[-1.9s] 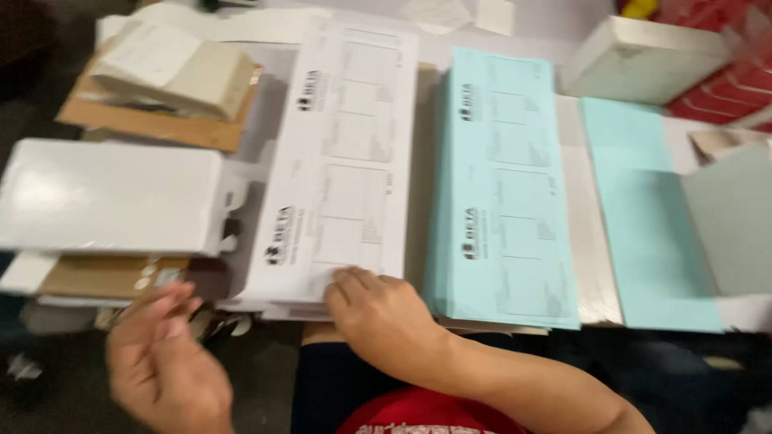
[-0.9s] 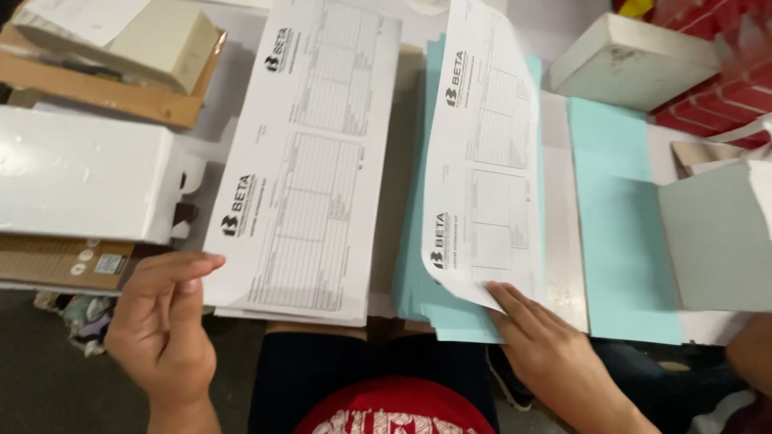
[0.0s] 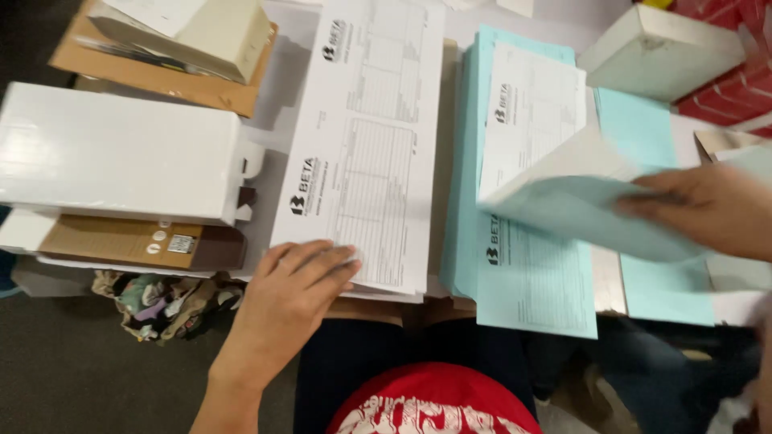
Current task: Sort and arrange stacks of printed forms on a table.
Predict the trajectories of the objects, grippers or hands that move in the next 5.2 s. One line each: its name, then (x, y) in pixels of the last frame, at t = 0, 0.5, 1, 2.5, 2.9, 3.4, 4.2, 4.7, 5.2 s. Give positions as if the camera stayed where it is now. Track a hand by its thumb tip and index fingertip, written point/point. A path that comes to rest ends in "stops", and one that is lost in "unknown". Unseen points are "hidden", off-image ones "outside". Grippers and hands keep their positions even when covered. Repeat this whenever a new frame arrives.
bundle of white and blue forms: (543, 151) (381, 116) (407, 83) (357, 118) (492, 183) (516, 177) (441, 104) (513, 92) (512, 171)
left hand: (347, 292)/(354, 265) (344, 280)/(340, 271) (375, 268)/(358, 258) (370, 273)/(359, 257) (365, 310)/(369, 262) (350, 309)/(352, 283) (347, 275)/(355, 262) (349, 300)/(359, 256) (333, 300)/(349, 270)
right hand: (624, 212)/(617, 204) (361, 261)/(354, 245) (432, 179)/(420, 178) (387, 285)/(374, 244) (533, 309)/(559, 294) (542, 332)/(554, 323) (417, 260)/(381, 220) (610, 167)/(612, 130) (552, 320)/(552, 309)

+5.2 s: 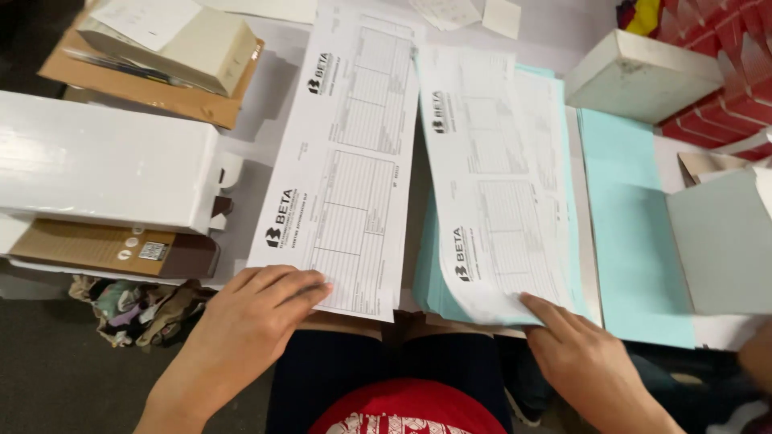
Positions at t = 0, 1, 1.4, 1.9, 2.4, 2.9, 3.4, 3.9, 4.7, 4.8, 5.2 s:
bundle of white and blue forms: (495, 187) (404, 154) (401, 151) (389, 153) (448, 112) (514, 207) (508, 174) (419, 132) (464, 199) (471, 192) (503, 185)
left hand: (305, 318)/(323, 288) (307, 290)/(310, 278) (327, 295)/(322, 284) (310, 303)/(304, 296) (310, 307)/(302, 281) (307, 316)/(315, 294) (304, 308)/(309, 291) (302, 303)/(307, 290) (321, 307)/(327, 285) (322, 307)/(329, 280) (321, 306)/(320, 293)
right hand: (532, 340)/(533, 329) (372, 308)/(364, 297) (375, 306)/(355, 280) (359, 300)/(360, 262) (495, 267)/(480, 216) (533, 344)/(535, 332) (545, 312)/(552, 301) (398, 244)/(419, 228) (538, 339)/(554, 326) (525, 350)/(541, 334) (536, 340)/(537, 328)

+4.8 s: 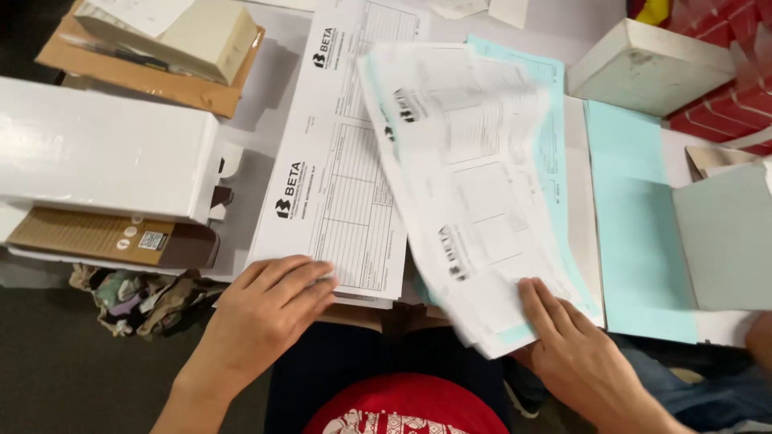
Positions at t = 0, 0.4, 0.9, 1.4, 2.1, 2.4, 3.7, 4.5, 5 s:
bundle of white and blue forms: (476, 193) (509, 188) (607, 110) (354, 137) (471, 190) (504, 172) (490, 68) (503, 175) (502, 182)
left hand: (325, 303)/(333, 276) (324, 302)/(323, 288) (323, 295)/(320, 283) (320, 295)/(322, 280) (330, 333)/(332, 279) (299, 288)/(314, 267) (350, 306)/(345, 264) (323, 305)/(332, 283) (328, 301)/(329, 285)
right hand: (526, 354)/(543, 337) (537, 344)/(538, 332) (711, 173)/(716, 130) (364, 321)/(375, 293) (503, 359)/(519, 327) (522, 323)/(525, 306) (552, 180)/(603, 159) (538, 329)/(527, 309) (553, 307)/(563, 287)

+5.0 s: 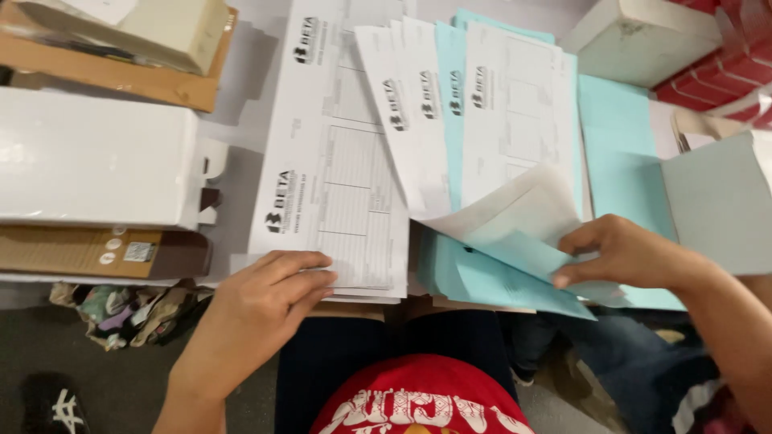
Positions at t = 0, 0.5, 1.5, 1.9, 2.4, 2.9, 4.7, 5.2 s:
bundle of white and blue forms: (495, 157) (541, 48) (505, 167) (535, 166) (482, 115) (429, 63) (627, 212) (614, 213)
left hand: (326, 293)/(326, 277) (320, 283)/(334, 267) (338, 275)/(337, 255) (341, 282)/(341, 265) (389, 148)/(310, 45) (203, 33)/outside (559, 142)/(549, 97) (370, 238)/(359, 154)
right hand: (552, 280)/(559, 259) (538, 244)/(522, 192) (522, 329)/(527, 309) (520, 312)/(525, 299) unknown

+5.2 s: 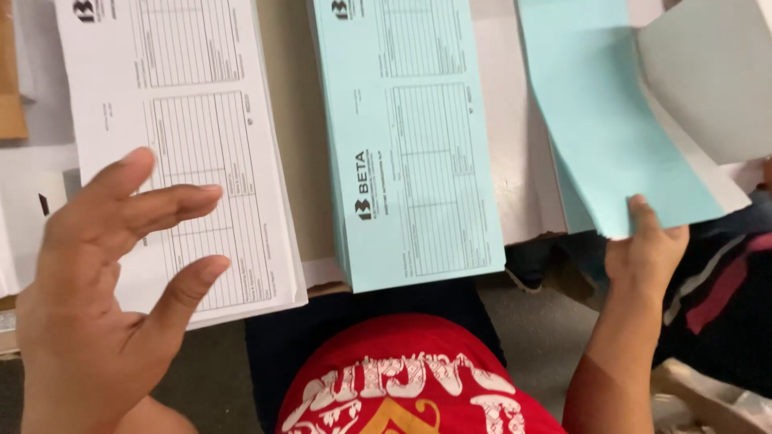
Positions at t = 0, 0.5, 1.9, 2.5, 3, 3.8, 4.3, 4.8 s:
bundle of white and blue forms: (615, 121) (600, 101) stops
bundle of white and blue forms: (175, 102) (175, 102) (377, 84) (423, 63) (454, 49) (167, 76) (455, 136) (467, 75)
left hand: (223, 249)/(143, 149) (95, 290)/(59, 266) (211, 317)/(218, 295) (192, 301)/(190, 287) (194, 299)/(193, 282) (179, 298)/(129, 265) (201, 296)/(194, 286) (199, 304)/(185, 295)
right hand: (636, 194)/(656, 172) (578, 170)/(591, 172) (449, 296)/(453, 251) (487, 248)/(507, 231) (580, 111)/(590, 86) (242, 197)/(238, 177) (449, 301)/(460, 279) (469, 253)/(489, 234)

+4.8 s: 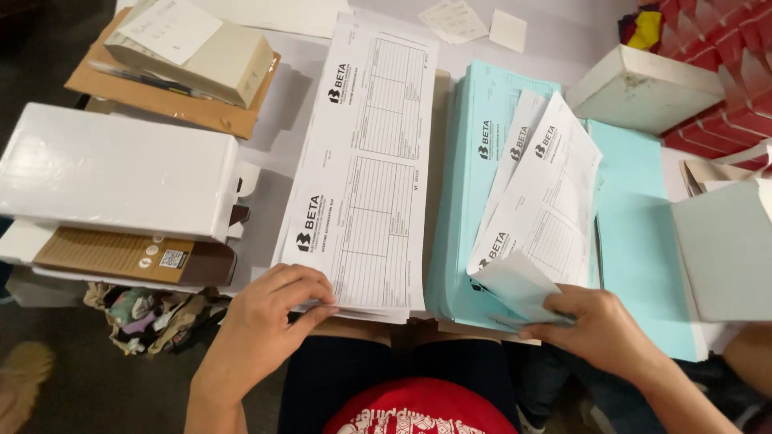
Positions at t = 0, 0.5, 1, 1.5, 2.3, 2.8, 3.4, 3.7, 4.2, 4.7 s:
bundle of white and blue forms: (543, 199) (540, 202) (442, 177) (488, 133) (525, 203) (466, 146) (483, 206) (539, 221) (536, 201) (451, 145)
left hand: (332, 311)/(324, 301) (333, 320)/(326, 310) (327, 318)/(329, 299) (345, 327)/(324, 269) (340, 318)/(327, 311) (355, 303)/(356, 292) (315, 320)/(340, 294) (326, 317)/(344, 298) (313, 323)/(327, 303) (320, 314)/(334, 297)
right hand: (526, 326)/(541, 315) (562, 297)/(583, 305) (392, 312)/(388, 291) (534, 214)/(531, 198) (525, 338)/(531, 321) (431, 283)/(395, 245) (540, 320)/(543, 280) (517, 356)/(535, 348) (548, 318)/(556, 299) (413, 286)/(399, 261)

